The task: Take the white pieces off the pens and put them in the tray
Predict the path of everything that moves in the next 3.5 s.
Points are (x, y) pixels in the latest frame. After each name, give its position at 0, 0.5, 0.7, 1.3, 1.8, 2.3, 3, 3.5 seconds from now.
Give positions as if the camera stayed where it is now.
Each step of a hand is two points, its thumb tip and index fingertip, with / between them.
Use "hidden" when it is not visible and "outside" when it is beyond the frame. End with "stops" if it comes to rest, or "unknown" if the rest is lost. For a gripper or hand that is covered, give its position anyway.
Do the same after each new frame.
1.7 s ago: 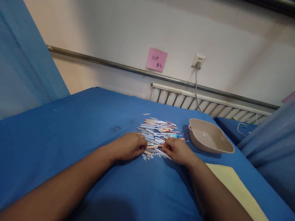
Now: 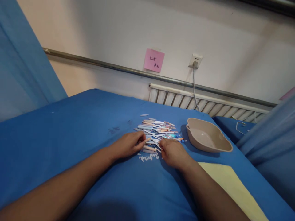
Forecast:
peach pen barrel: (149, 149) (148, 156) (143, 161) (136, 168) stops
cream pen barrel: (146, 141) (147, 144) (146, 142) (147, 146) (151, 147) (146, 137) (142, 132) (144, 135)
thin white pen refill: hidden hidden hidden (160, 138) (159, 134) (163, 132) (168, 137) (167, 139)
left hand: (147, 142)/(145, 143) (148, 146)/(148, 145) (147, 143)/(148, 140) (146, 148)/(149, 149) (151, 148)/(150, 148) (150, 139)/(149, 142) (150, 135)/(149, 135) (150, 139)/(150, 139)
right hand: (165, 150)/(162, 148) (164, 151)/(162, 149) (163, 149)/(162, 149) (161, 140)/(162, 140) (161, 137)/(161, 138) (165, 133)/(166, 135) (164, 137)/(165, 138) (161, 139)/(163, 140)

